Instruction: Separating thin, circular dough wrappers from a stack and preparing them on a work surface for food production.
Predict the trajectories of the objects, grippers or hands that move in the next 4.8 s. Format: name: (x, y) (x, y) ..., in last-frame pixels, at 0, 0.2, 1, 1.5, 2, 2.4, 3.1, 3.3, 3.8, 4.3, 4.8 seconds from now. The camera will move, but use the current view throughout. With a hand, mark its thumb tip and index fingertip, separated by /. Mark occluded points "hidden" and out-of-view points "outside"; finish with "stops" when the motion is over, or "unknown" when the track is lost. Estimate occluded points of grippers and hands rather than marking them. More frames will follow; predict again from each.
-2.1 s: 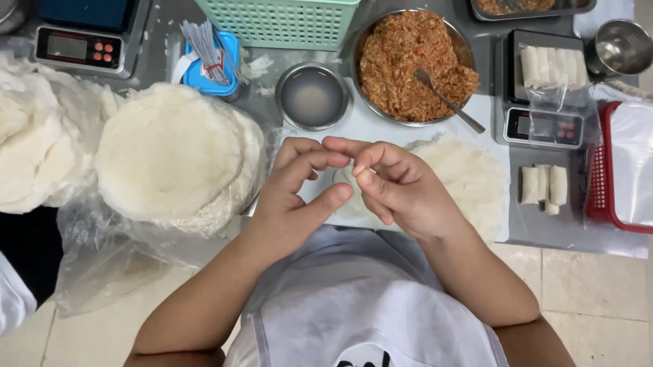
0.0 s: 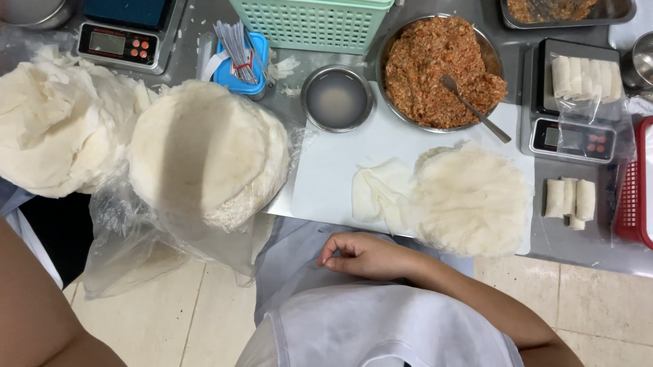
thin white dough wrapper: (382, 194) (382, 194) (382, 194) (382, 194) (382, 194) (382, 194) (382, 194) (382, 194) (387, 188) (381, 181) (444, 212)
left hand: (64, 63)/(52, 62) (62, 81)/(53, 84) unknown
right hand: (326, 263)/(323, 264) (326, 263)/(323, 264) (326, 262)/(323, 264) (325, 263)/(322, 265) (323, 268)/(318, 268) (323, 265)/(320, 264) (324, 258)/(321, 258) (343, 246)/(344, 245) (363, 224)/(368, 225) (392, 199)/(398, 188) (462, 228)/(478, 195)

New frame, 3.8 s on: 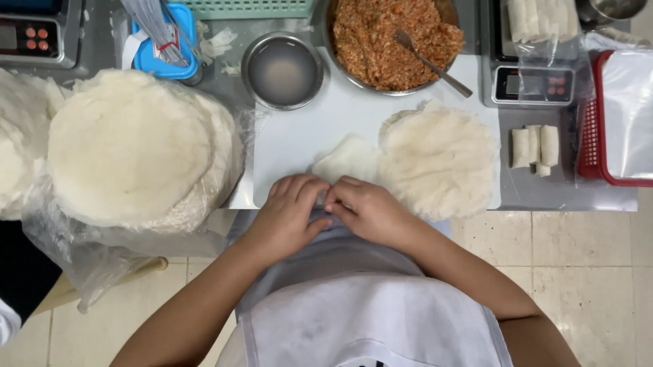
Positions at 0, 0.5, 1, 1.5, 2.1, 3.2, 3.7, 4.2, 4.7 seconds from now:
thin white dough wrapper: (347, 165) (333, 158) (395, 182) (466, 146) (441, 158) (452, 153) (451, 153) (439, 160) (439, 160)
left hand: (324, 222)/(327, 187) (307, 151)/(314, 135) (359, 151)/(356, 119) (420, 184)/(431, 182) (402, 166)/(405, 149) (412, 159)/(439, 145) (412, 172)/(427, 159) (336, 206)/(342, 195) (324, 201)/(327, 195)
right hand: (329, 206)/(334, 206) (353, 177)/(357, 164) (426, 197)/(437, 160) (500, 185)/(500, 175) (452, 168)/(446, 158) (437, 167)/(434, 162) (450, 164)/(450, 153) (447, 147)/(455, 130) (328, 193)/(320, 185)

